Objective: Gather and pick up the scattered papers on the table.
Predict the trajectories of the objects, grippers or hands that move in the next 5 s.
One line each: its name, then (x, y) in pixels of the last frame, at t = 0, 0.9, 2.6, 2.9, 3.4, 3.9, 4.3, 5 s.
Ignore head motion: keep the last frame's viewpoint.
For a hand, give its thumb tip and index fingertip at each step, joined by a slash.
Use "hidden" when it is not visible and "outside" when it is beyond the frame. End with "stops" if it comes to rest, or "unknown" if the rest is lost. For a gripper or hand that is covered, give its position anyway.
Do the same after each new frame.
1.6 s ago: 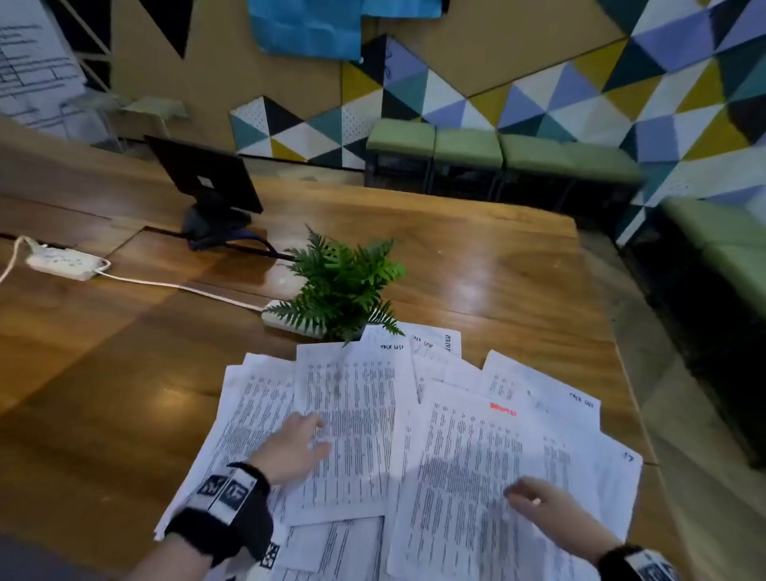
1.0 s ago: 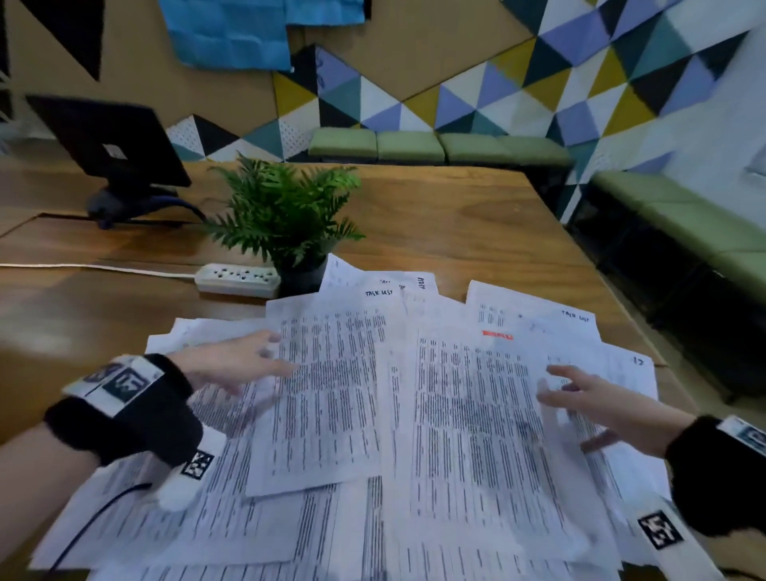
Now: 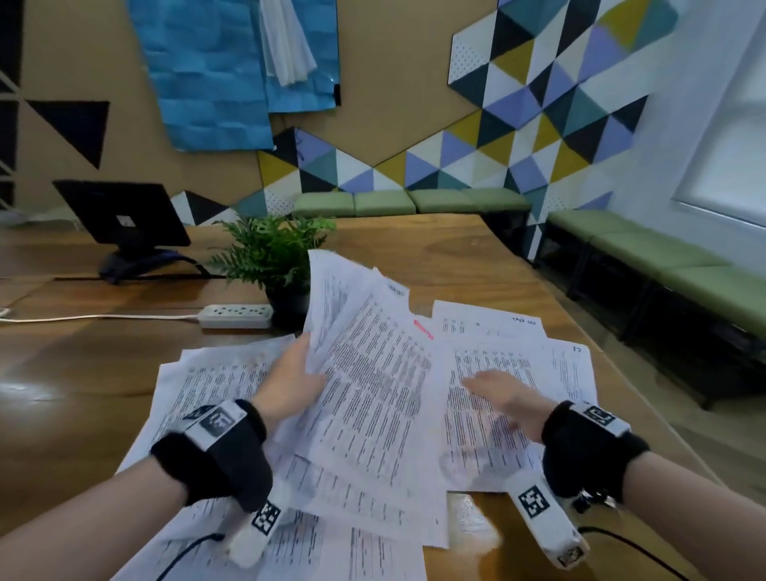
bunch of white printed papers: (377, 401) (434, 415) (309, 434) (301, 438) (313, 426) (393, 430) (406, 415) (400, 409)
left hand: (325, 374)/(335, 329) (436, 375)/(416, 371) (176, 403)/(136, 402) (206, 410)/(180, 416) (218, 383)/(187, 381) (290, 407)/(259, 398) (308, 398)/(312, 386) (349, 344)/(331, 343)
right hand: (462, 382)/(473, 378) (537, 402)/(547, 406) (374, 421)/(370, 416) (342, 418)/(342, 419) (375, 422)/(361, 419) (535, 400)/(534, 408) (521, 384)/(515, 369) (470, 378)/(496, 372)

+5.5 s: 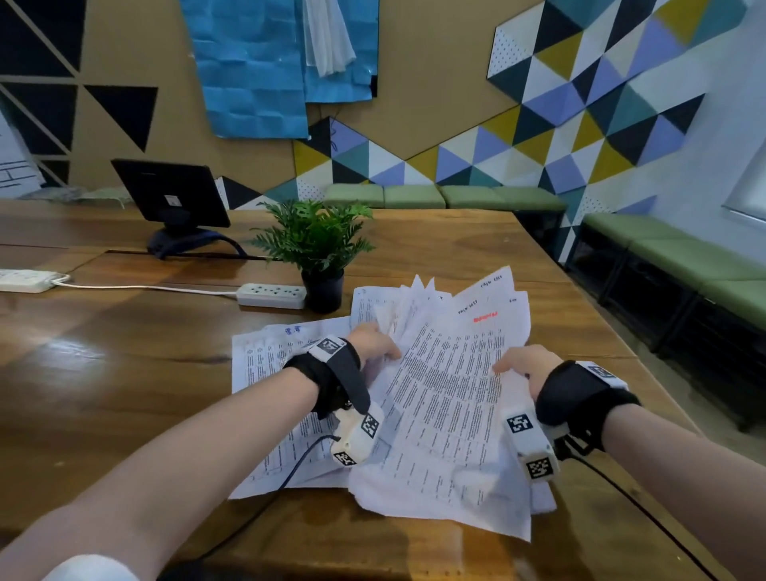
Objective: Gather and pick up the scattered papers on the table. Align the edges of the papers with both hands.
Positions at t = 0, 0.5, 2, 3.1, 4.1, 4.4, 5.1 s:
bunch of white printed papers: (429, 398) (416, 390) (419, 354) (429, 278) (430, 283) (435, 270) (455, 308)
left hand: (396, 357)/(386, 357) (380, 351)/(345, 324) (377, 329)/(384, 278) (379, 280)/(351, 252) (378, 299)/(371, 273) (378, 259)/(387, 225) (372, 258)/(371, 241)
right hand: (497, 374)/(507, 365) (475, 367)/(501, 352) (478, 376)/(463, 374) (473, 274)/(475, 252) (492, 267)/(507, 246) (519, 215)/(598, 136) (543, 300)/(531, 282)

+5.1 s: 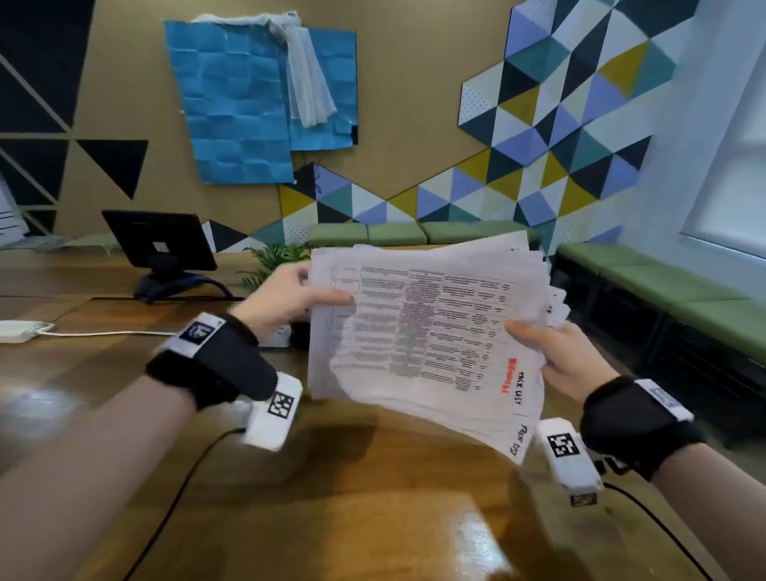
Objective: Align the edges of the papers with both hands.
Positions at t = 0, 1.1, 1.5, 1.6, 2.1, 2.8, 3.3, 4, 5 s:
bunch of white printed papers: (429, 339) (413, 353) (410, 355) (411, 353) (410, 354) (415, 349) (431, 350) (416, 357) (417, 329)
left hand: (349, 297)/(348, 280) (341, 323)/(357, 284) (339, 315)/(357, 281) (341, 311)/(359, 281) (337, 312)/(351, 275) (365, 308)/(352, 261) (464, 310)/(464, 280) (371, 310)/(361, 288) (370, 304)/(356, 281)
right hand: (507, 328)/(497, 312) (465, 309)/(462, 261) (459, 281)/(447, 286) (481, 288)/(463, 281) (473, 303)/(473, 289) (494, 314)/(504, 269) (509, 325)/(544, 285) (467, 350)/(450, 328) (480, 273)/(515, 209)

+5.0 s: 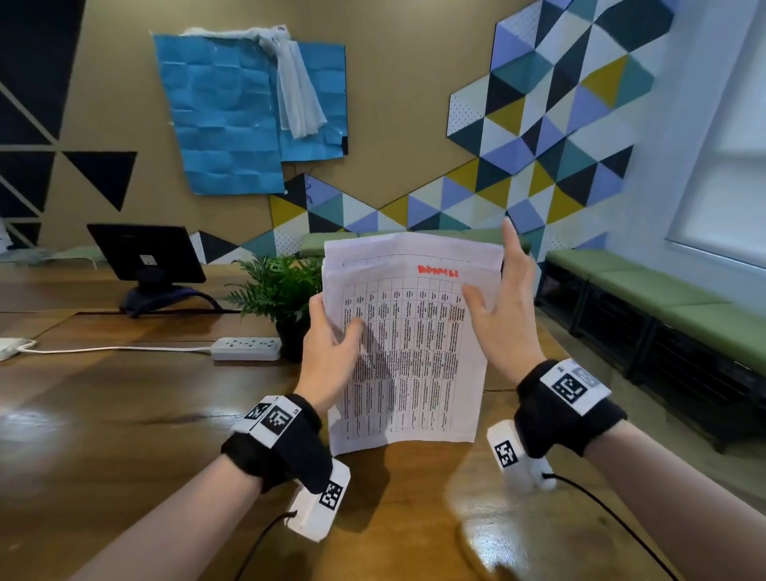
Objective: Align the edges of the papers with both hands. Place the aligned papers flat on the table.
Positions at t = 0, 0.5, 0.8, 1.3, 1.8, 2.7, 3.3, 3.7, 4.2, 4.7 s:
bunch of white printed papers: (407, 341) (405, 349) (411, 348) (414, 338) (419, 349) (420, 350) (419, 352) (406, 355) (403, 357) (394, 359)
left hand: (359, 317)/(345, 293) (358, 318)/(342, 296) (354, 348)/(358, 337) (360, 326)/(366, 312) (355, 243)/(348, 259) (392, 254)/(355, 252) (374, 273)/(366, 270) (370, 304)/(339, 279) (365, 306)/(352, 282) (354, 295)/(352, 276)
right hand: (469, 284)/(501, 221) (461, 266)/(451, 227) (468, 284)/(484, 252) (459, 302)/(455, 293) (459, 314)/(471, 290) (478, 298)/(499, 231) (483, 283)/(501, 222) (469, 264)/(458, 258) (473, 264)/(467, 267) (458, 277)/(458, 274)

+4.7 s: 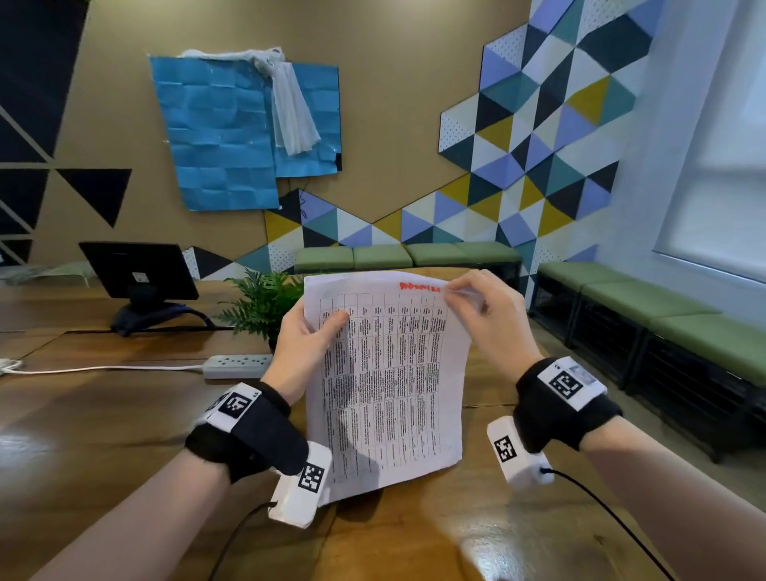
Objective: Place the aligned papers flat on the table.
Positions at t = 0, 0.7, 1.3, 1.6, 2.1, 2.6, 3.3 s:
bunch of white printed papers: (385, 377) (385, 366) (384, 365) (385, 360) (384, 364) (397, 375) (423, 464)
left hand: (344, 313)/(343, 294) (346, 325)/(316, 304) (333, 304)/(342, 264) (332, 295)/(340, 270) (323, 367)/(326, 349) (335, 367)/(339, 356) (372, 444)/(373, 444)
right hand: (447, 294)/(447, 291) (439, 316)/(455, 278) (450, 296)/(440, 268) (450, 293)/(437, 275) (437, 367)/(445, 338) (459, 375)/(449, 363) (485, 448)/(496, 439)

